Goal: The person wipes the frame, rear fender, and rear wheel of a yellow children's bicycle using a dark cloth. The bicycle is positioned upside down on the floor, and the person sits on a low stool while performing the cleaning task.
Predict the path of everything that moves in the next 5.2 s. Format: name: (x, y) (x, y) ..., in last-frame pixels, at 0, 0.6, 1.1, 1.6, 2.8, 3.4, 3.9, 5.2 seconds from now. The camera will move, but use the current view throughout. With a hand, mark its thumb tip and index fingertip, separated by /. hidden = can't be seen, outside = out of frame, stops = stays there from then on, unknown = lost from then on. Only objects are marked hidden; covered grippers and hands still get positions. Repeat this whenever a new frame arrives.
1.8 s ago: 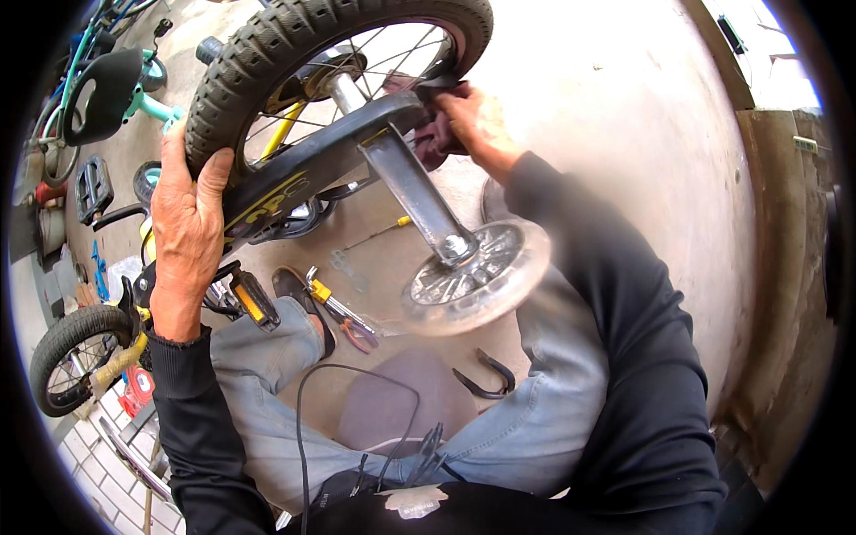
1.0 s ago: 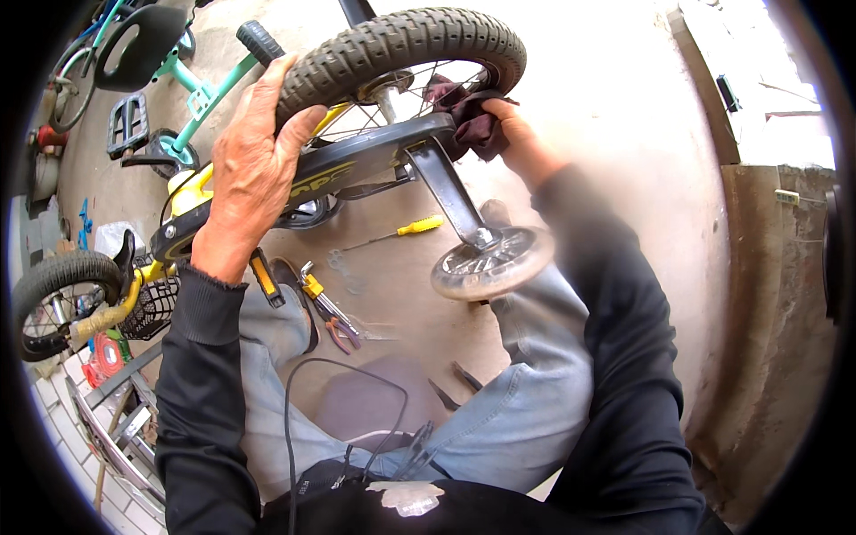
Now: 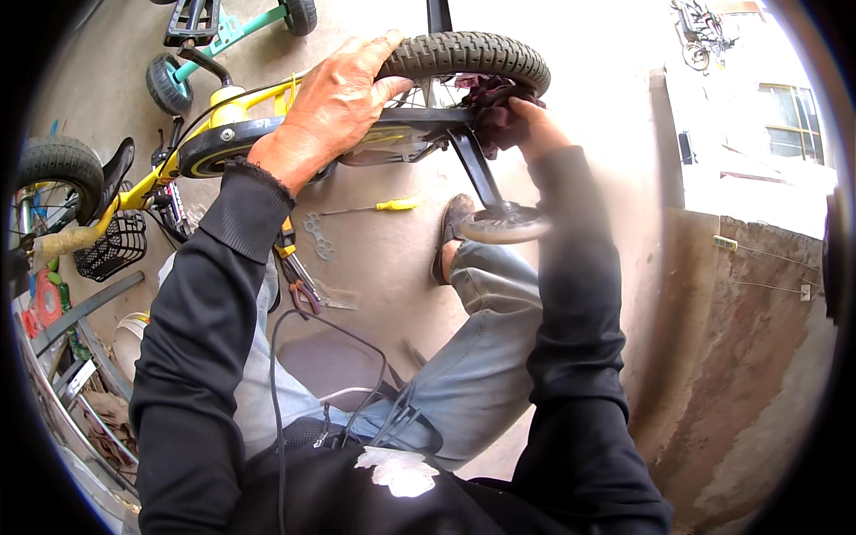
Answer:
dark maroon cloth: (495, 112) (486, 111) (483, 112) (494, 109) (490, 109) (476, 118) (496, 111) (475, 114)
left hand: (403, 80)/(398, 37) (407, 77)/(404, 35) (420, 79)/(420, 34) (417, 79)/(416, 33) (415, 78)/(414, 30) (413, 77)/(414, 29) (416, 79)/(413, 32) (408, 73)/(406, 33)
right hand: (507, 100)/(496, 96) (493, 98)/(483, 94) (497, 103)/(489, 89) (509, 101)/(499, 88) (510, 91)/(493, 91) (481, 99)/(475, 108) (506, 98)/(501, 87) (485, 87)/(487, 70)

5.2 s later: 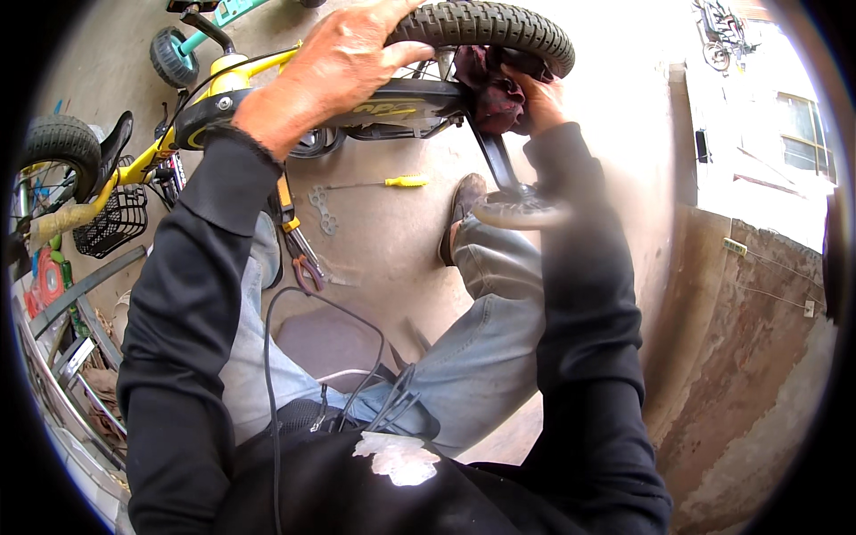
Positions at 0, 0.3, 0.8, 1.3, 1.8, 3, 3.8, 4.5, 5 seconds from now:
dark maroon cloth: (492, 91) (499, 88) (501, 98) (490, 91) (449, 98) (454, 100) (513, 96) (521, 81) (498, 77)
children's bicycle rear wheel: (461, 40) (462, 39) (471, 38) (471, 36) (466, 33) (484, 39) (493, 34) (471, 31) (470, 30)
left hand: (423, 42)/(422, 1) (385, 54)/(384, 24) (418, 43)/outside (420, 45)/(418, 9) (425, 41)/(419, 1) (432, 51)/(428, 19) (407, 51)/(409, 10) (401, 48)/(409, 10) (411, 43)/(424, 2)
right hand: (504, 64)/(507, 47) (516, 71)/(514, 58) (520, 78)/(515, 71) (530, 52)/(505, 48) (470, 78)/(476, 74) (465, 89)/(482, 80) (438, 94)/(455, 70) (457, 85)/(472, 52) (426, 86)/(434, 57)

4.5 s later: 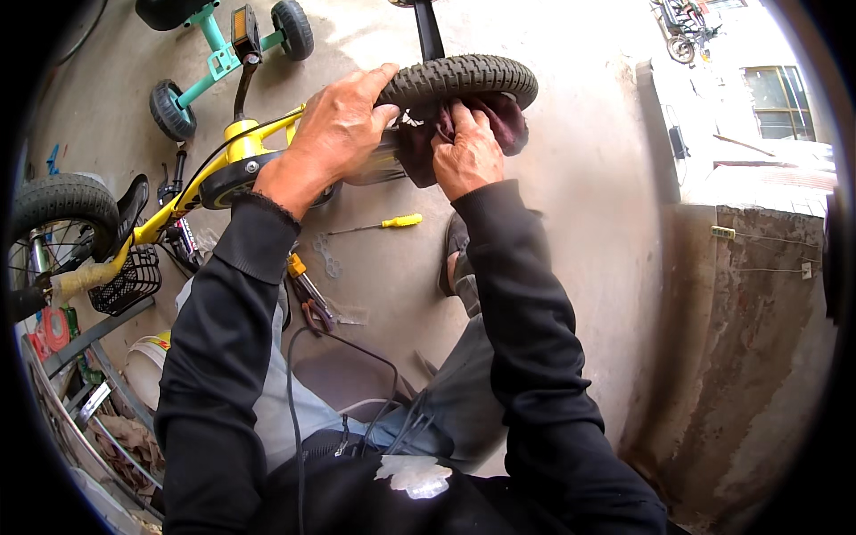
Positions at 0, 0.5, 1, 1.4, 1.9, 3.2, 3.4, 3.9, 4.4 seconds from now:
dark maroon cloth: (495, 123) (475, 123) (480, 124) (484, 123) (426, 145) (472, 139) (450, 146) (497, 137) (468, 128)
left hand: (391, 107)/(394, 71) (399, 102)/(406, 64) (406, 108)/(413, 63) (360, 117)/(365, 94) (394, 95)/(397, 59) (390, 97)/(398, 64) (388, 98)/(395, 65) (393, 98)/(400, 65) (388, 94)/(395, 61)
right hand: (440, 134)/(451, 101) (415, 138)/(419, 111) (411, 139)/(418, 110) (426, 132)/(430, 105) (435, 131)/(434, 98) (508, 110)/(504, 94) (449, 114)/(470, 107) (526, 130)/(524, 114) (500, 109)/(510, 95)

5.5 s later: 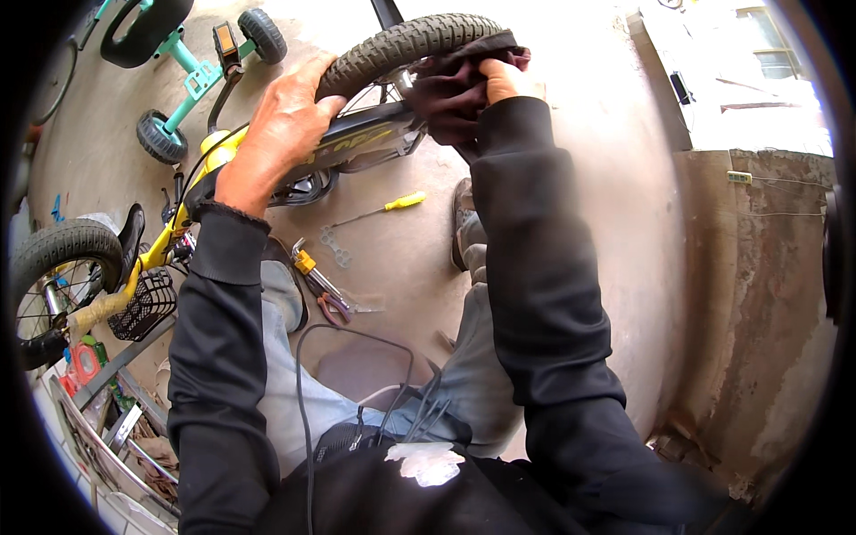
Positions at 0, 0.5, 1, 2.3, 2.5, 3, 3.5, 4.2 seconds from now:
dark maroon cloth: (455, 88) (412, 83) (403, 94) (424, 85) (412, 98) (400, 102) (400, 102) (410, 99)
left hand: (336, 92)/(335, 55) (340, 81)/(339, 35) (341, 77)/(342, 47) (357, 65)/(354, 37) (330, 103)/(327, 72) (335, 80)/(326, 41) (349, 75)/(343, 33) (324, 101)/(312, 72)
right hand: (476, 58)/(473, 63) (398, 93)/(426, 81) (404, 88)/(423, 85) (390, 110)/(386, 99) (429, 81)/(430, 74) (410, 90)/(413, 83) (407, 93)/(402, 83) (419, 83)/(419, 68)

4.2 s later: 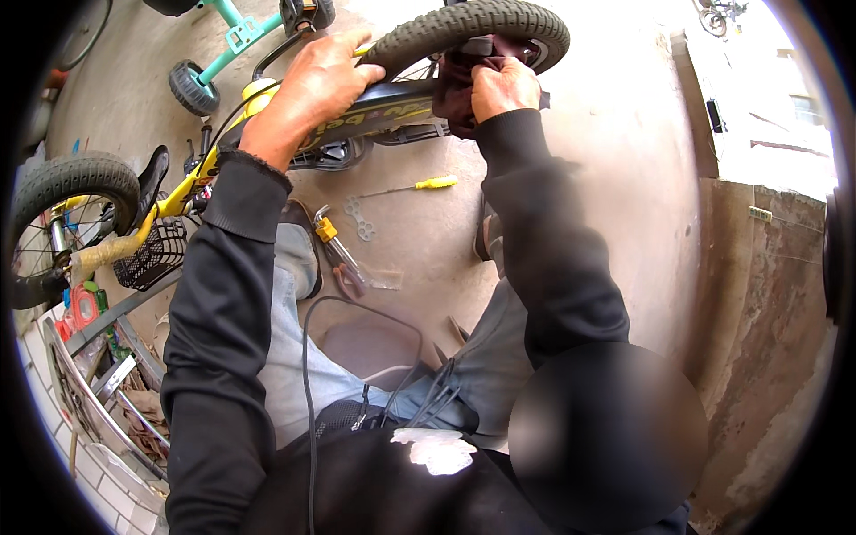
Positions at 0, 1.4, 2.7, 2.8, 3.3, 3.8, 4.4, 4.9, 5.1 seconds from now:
dark maroon cloth: (463, 78) (457, 79) (473, 65) (475, 64) (465, 73) (481, 65) (493, 75) (472, 80) (473, 78)
children's bicycle rear wheel: (461, 35) (455, 36) (455, 39) (456, 37) (452, 39) (455, 35) (482, 35) stops
left hand: (378, 64)/(368, 35) (396, 56)/(397, 28) (387, 60)/(391, 30) (392, 57)/(400, 25) (392, 64)/(389, 35) (409, 71)/(403, 32) (385, 82)/(399, 30) (382, 83)/(413, 29) (375, 82)/(409, 27)
right hand: (475, 63)/(475, 49) (462, 77)/(462, 68) (460, 70)/(464, 62) (462, 72)/(468, 65) (454, 79)/(462, 67) (468, 78)/(471, 74) (442, 97)/(444, 81) (416, 103)/(415, 93) (415, 105)/(413, 91)

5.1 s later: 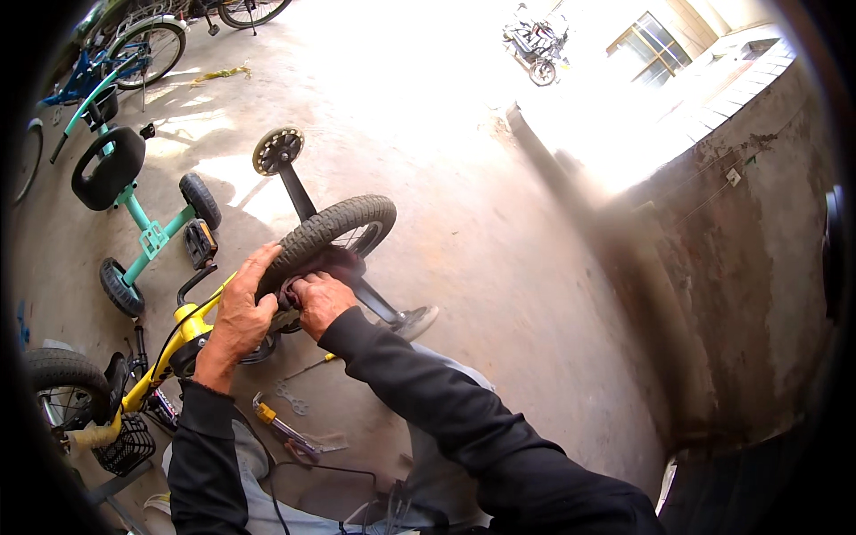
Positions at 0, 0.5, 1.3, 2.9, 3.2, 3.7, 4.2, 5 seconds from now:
dark maroon cloth: (334, 266) (349, 253) (338, 261) (320, 265) (323, 267) (321, 263) (330, 250) (351, 251)
children's bicycle rear wheel: (328, 238) (323, 239) (324, 239) (317, 238) (317, 244) (315, 244) (314, 243) (308, 247)
left hand: (266, 298)/(276, 249) (253, 295)/(249, 261) (255, 293)/(247, 262) (251, 286)/(252, 257) (267, 276)/(272, 233) (266, 287)/(268, 255) (271, 291)/(269, 254) (273, 287)/(266, 261)
right hand: (300, 302)/(295, 290) (323, 282)/(322, 271) (314, 295)/(308, 280) (308, 272)/(325, 258) (307, 273)/(321, 262) (304, 293)/(301, 282) (311, 270)/(314, 267) (361, 255)/(368, 247)

